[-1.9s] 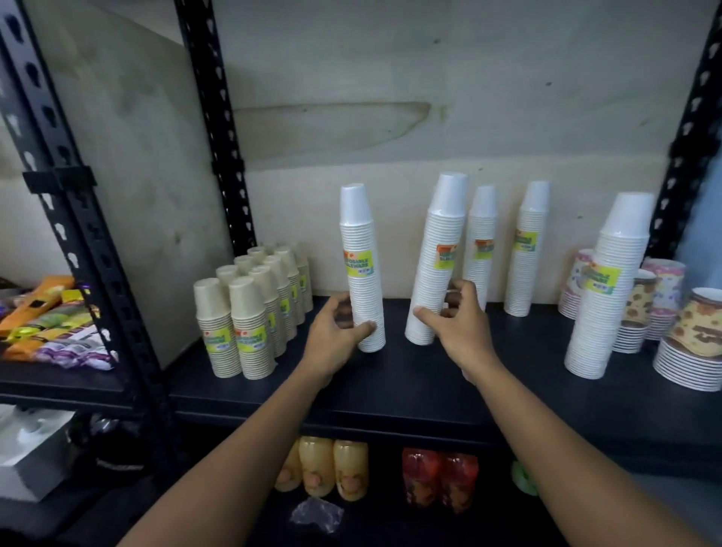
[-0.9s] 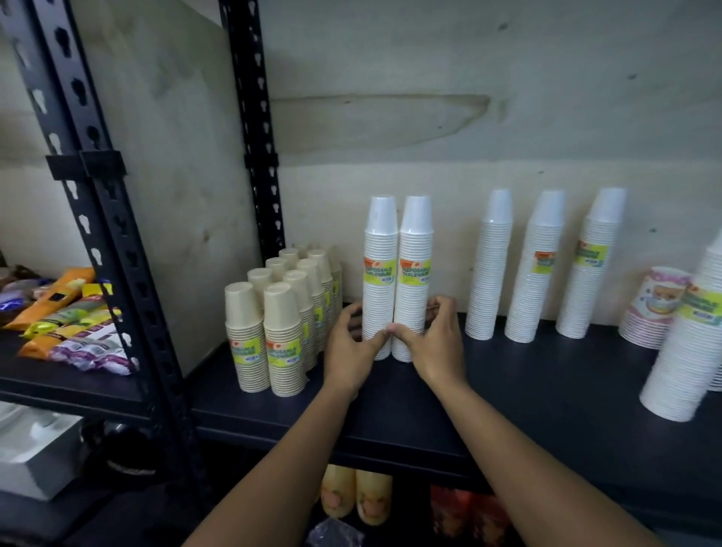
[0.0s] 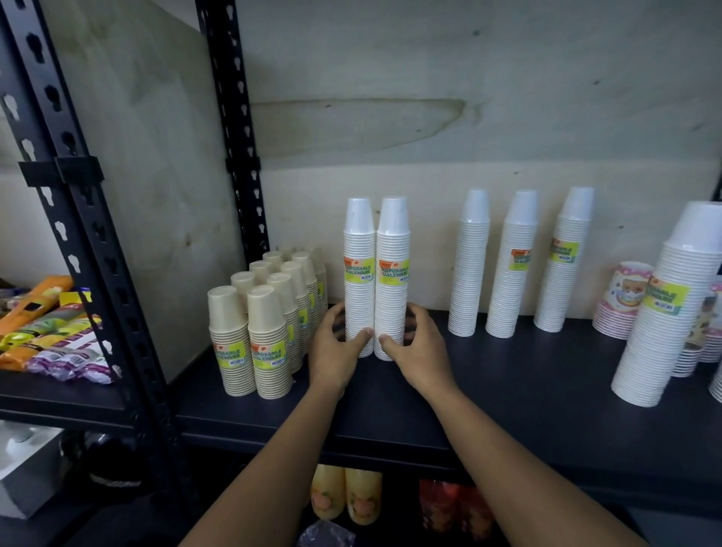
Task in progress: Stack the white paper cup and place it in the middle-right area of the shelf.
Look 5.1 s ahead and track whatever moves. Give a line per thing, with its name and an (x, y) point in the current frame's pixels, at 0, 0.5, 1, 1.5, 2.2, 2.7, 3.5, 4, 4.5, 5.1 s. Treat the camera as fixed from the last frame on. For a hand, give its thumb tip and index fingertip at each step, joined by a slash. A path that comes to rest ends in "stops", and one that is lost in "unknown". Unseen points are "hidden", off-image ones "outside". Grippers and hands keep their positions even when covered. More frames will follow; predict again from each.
tall stack of white paper cups: (469, 263) (469, 263) (469, 263) (469, 263) (471, 263) (470, 261) (362, 287) (351, 292) stops
tall stack of white paper cups: (512, 264) (512, 264) (512, 264) (513, 265) (513, 268) (525, 254) (403, 292) (391, 295) stops
left hand: (371, 330)/(349, 300) (392, 327)/(369, 310) (488, 316)/(458, 293) (498, 299)/(450, 262) (489, 296)/(458, 274) (488, 299)/(460, 267) (366, 331)/(353, 295) (353, 331)/(342, 294) (353, 330)/(342, 294) (353, 329)/(318, 294)
right hand: (378, 337)/(402, 305) (418, 331)/(449, 304) (528, 320)/(547, 298) (510, 300)/(526, 270) (507, 302)/(521, 284) (517, 294)/(531, 270) (403, 339)/(415, 308) (388, 339)/(404, 315) (384, 338)/(403, 312) (380, 342)/(406, 312)

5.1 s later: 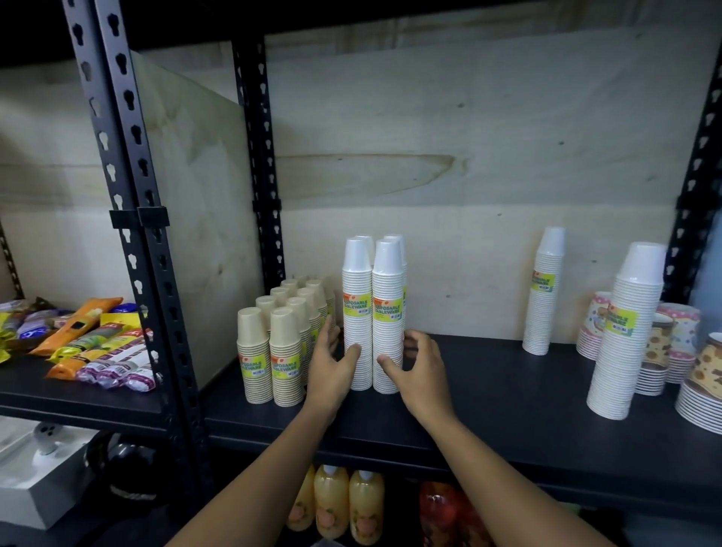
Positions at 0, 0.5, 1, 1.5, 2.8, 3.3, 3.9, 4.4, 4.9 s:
tall stack of white paper cups: (544, 291) (544, 291) (544, 291) (544, 291) (509, 268) (408, 284) (350, 319) stops
tall stack of white paper cups: (626, 330) (626, 330) (626, 330) (626, 330) (593, 296) (472, 308) (399, 327) (387, 327) (386, 327)
left hand: (358, 346)/(328, 316) (388, 333)/(380, 314) (529, 340)/(517, 322) (552, 323)/(523, 303) (518, 313)/(491, 288) (422, 335)/(391, 304) (363, 367)/(333, 337) (364, 372)/(337, 342) (364, 372)/(346, 338)
right hand: (380, 357)/(404, 333) (434, 340)/(446, 332) (602, 354)/(612, 342) (606, 348)/(664, 329) (572, 329)/(589, 303) (461, 348)/(482, 323) (387, 360)/(409, 337) (374, 362)/(399, 338) (372, 367)/(399, 339)

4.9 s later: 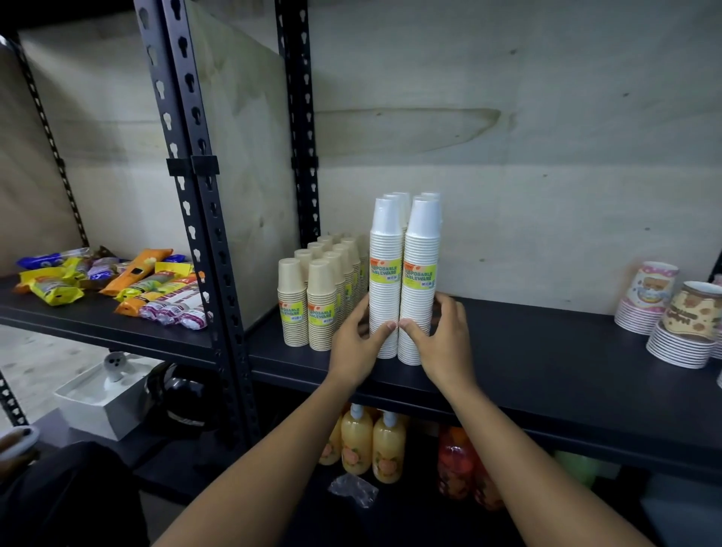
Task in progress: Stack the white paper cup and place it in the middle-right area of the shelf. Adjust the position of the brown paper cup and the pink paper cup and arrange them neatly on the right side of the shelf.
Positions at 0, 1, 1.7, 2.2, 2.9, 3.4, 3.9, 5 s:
stack of brown patterned paper cups: (688, 325) (688, 325) (688, 325) (683, 323) (575, 290) (506, 316) (506, 332) (496, 331)
stack of brown patterned paper cups: outside outside outside outside (662, 306) (571, 327) (560, 341) (547, 340)
left hand: (395, 323)/(378, 291) (498, 321)/(489, 306) (707, 331)/(664, 298) (720, 337)/(684, 310) (608, 301)/(564, 269) (537, 333)/(492, 300) (548, 347)/(489, 310) (511, 356)/(482, 311)
right hand: (403, 319)/(430, 295) (554, 310)/(570, 292) outside outside (639, 309)/(696, 284) (553, 333)/(595, 304) (540, 347)/(581, 318) (538, 367)/(571, 332)

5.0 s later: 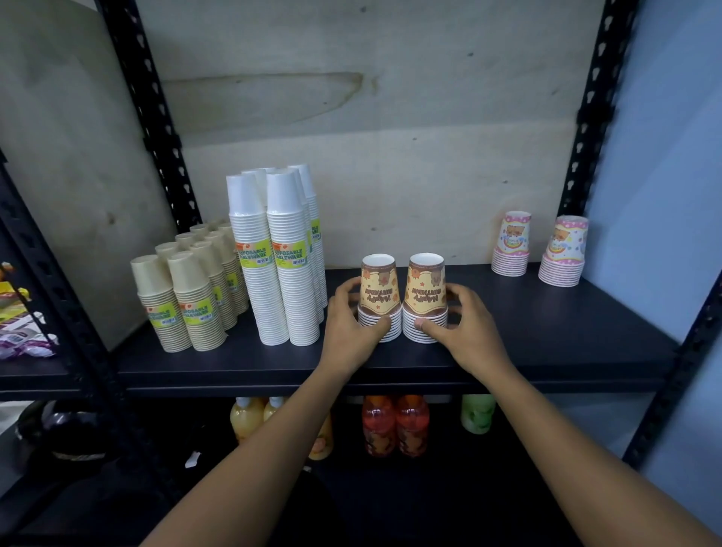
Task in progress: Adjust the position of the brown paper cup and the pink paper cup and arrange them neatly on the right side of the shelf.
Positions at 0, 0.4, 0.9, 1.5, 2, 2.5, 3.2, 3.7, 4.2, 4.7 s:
stack of pink patterned paper cups: (512, 244) (512, 244) (512, 244) (512, 244) (514, 240) (511, 241) (502, 279) (499, 291) stops
stack of pink patterned paper cups: (564, 250) (564, 250) (564, 250) (564, 250) (565, 249) (567, 248) (563, 279) (552, 295) stops
left hand: (391, 319)/(363, 280) (396, 302)/(354, 268) (449, 236)/(428, 212) (544, 269)/(517, 243) (533, 248)/(494, 228) (525, 252)/(489, 231) (518, 297)/(494, 271) (516, 308)/(488, 280) (519, 308)/(489, 280) (523, 310)/(488, 281)
right hand: (417, 324)/(443, 286) (421, 320)/(451, 278) (475, 259)/(497, 228) (556, 277)/(585, 249) (551, 258)/(588, 235) (557, 258)/(592, 238) (566, 296)/(586, 261) (557, 313)/(566, 276) stops

